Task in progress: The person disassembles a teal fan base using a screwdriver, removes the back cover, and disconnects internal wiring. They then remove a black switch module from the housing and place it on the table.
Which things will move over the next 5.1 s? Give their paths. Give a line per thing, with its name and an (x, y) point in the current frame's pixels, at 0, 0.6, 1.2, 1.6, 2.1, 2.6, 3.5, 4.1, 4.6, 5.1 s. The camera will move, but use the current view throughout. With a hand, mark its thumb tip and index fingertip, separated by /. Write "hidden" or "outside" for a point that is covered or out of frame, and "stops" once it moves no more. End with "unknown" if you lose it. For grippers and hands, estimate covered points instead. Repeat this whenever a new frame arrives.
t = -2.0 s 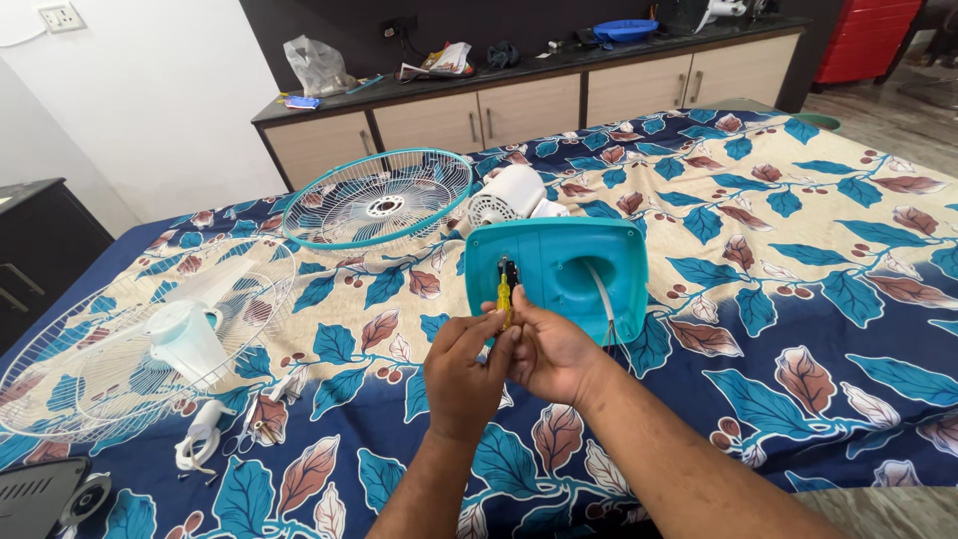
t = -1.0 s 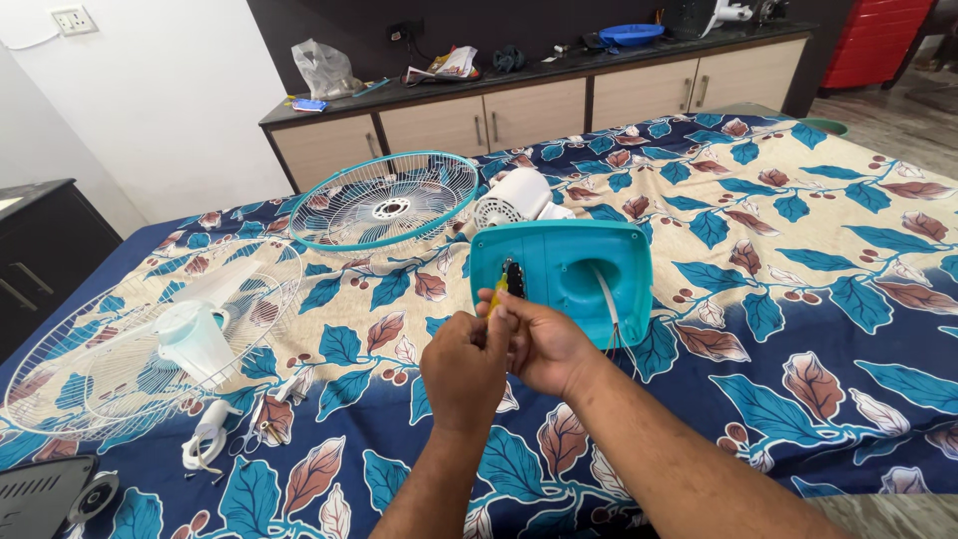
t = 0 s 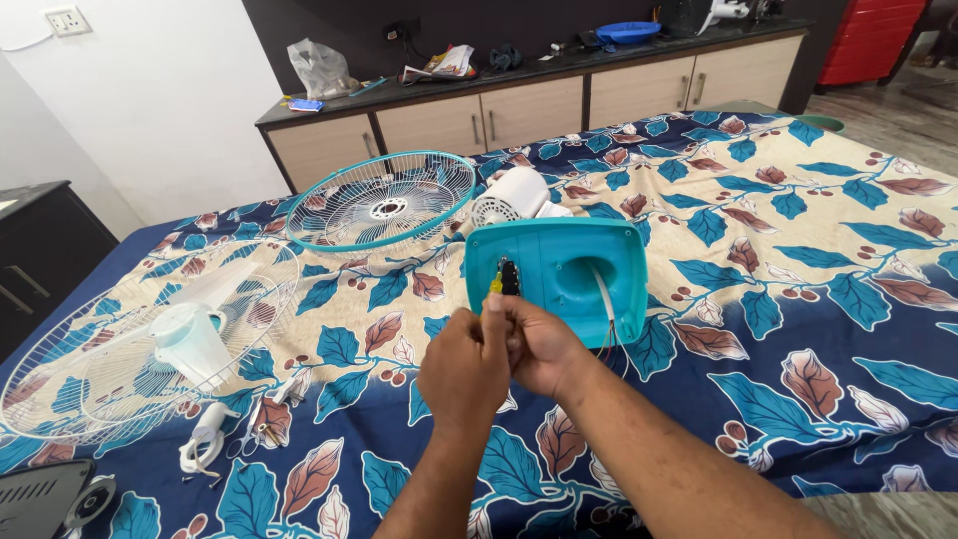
yellow-handled screwdriver: (495, 292) (498, 291) (504, 303) (501, 309) (554, 309) (675, 300) (666, 309) stops
black switch module with white buttons: (509, 279) (509, 279) (509, 279) (509, 279) (509, 279) (523, 265) (535, 275) stops
left hand: (494, 304)/(491, 338) (494, 303)/(498, 340) (493, 313)/(516, 345) (502, 319)/(497, 348) (499, 318)/(491, 328) (528, 259)/(517, 242) (519, 251)/(507, 261) (522, 257)/(513, 257) (517, 253)/(506, 261) (505, 251)/(507, 269)
right hand: (492, 290)/(496, 309) (501, 296)/(486, 301) (506, 294)/(486, 296) (499, 284)/(497, 307) (546, 304)/(539, 303) (641, 307)/(659, 291) (643, 308)/(654, 298) stops

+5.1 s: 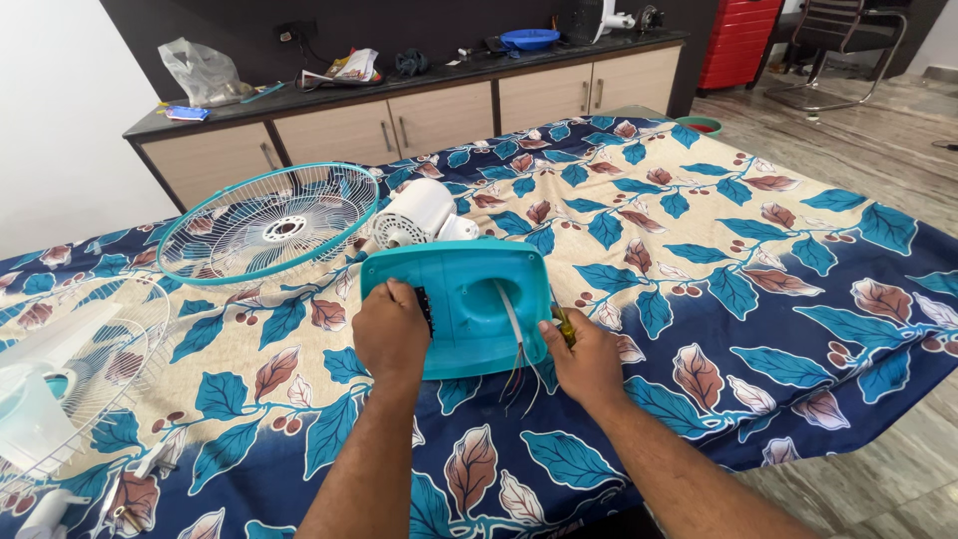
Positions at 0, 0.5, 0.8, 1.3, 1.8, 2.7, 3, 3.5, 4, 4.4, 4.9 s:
yellow-handled screwdriver: (563, 323) (564, 323) (564, 322) (565, 321) (565, 323) (564, 323) (565, 323) (566, 325) (518, 355) (494, 378) (503, 377)
black switch module with white buttons: (424, 308) (423, 310) (425, 309) (424, 308) (424, 307) (419, 302) (419, 303) (419, 306) (422, 360) (452, 406) (453, 409)
left hand: (394, 278)/(401, 296) (408, 289)/(396, 288) (408, 285)/(400, 298) (407, 284)/(402, 305) (402, 281)/(415, 289) (424, 311)/(431, 312) (418, 312)/(426, 314) (418, 316)/(431, 320) (434, 381)/(432, 383) (453, 439)/(451, 435) (400, 422)/(419, 427)
right hand: (541, 323)/(549, 315) (541, 324)/(549, 317) (542, 323)/(548, 314) (542, 323)/(549, 317) (542, 322)/(549, 316) (541, 323)/(550, 316) (540, 322)/(551, 316) (539, 328)/(555, 311) (484, 360)/(499, 377) (474, 371)/(473, 385) (481, 395)/(488, 388)

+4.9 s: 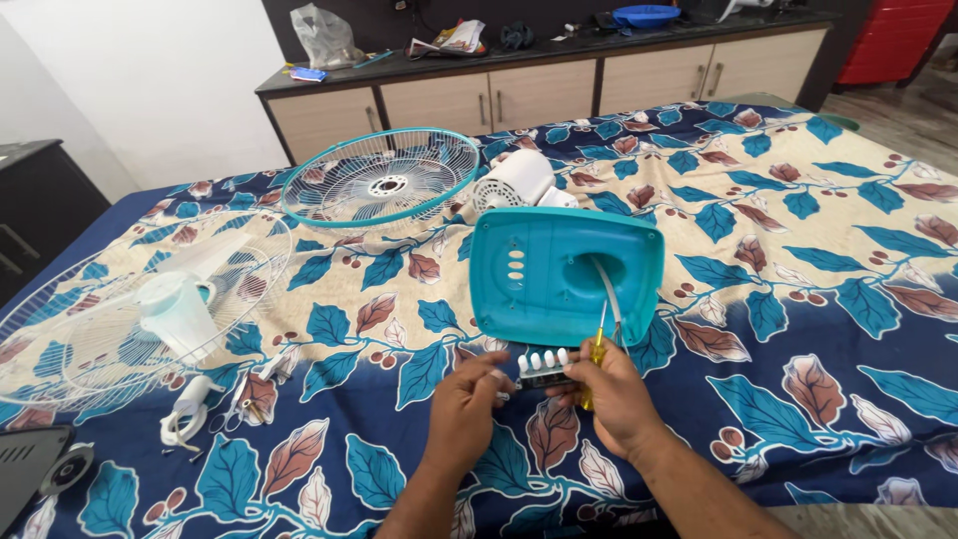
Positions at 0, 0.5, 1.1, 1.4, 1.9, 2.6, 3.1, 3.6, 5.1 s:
yellow-handled screwdriver: (597, 350) (498, 345) (295, 406) (294, 416) (326, 385) (413, 374) (413, 373) (411, 375) (405, 376)
black switch module with white buttons: (546, 371) (442, 378) (255, 432) (251, 439) (268, 419) (354, 399) stops
left hand: (494, 374)/(510, 383) (411, 398)/(422, 404) (181, 449)/(190, 448) (132, 474)/(122, 473) (216, 449)/(179, 426) (359, 411)/(340, 385) (351, 410)/(342, 385) (347, 406)/(338, 390) (360, 407)/(329, 389)
right hand: (572, 364)/(580, 359) (466, 372)/(473, 361) (282, 438)/(302, 415) (274, 442)/(294, 420) (298, 419)/(319, 403) (375, 395)/(396, 379) (375, 393)/(397, 379) (380, 379)/(397, 373) (359, 411)/(393, 383)

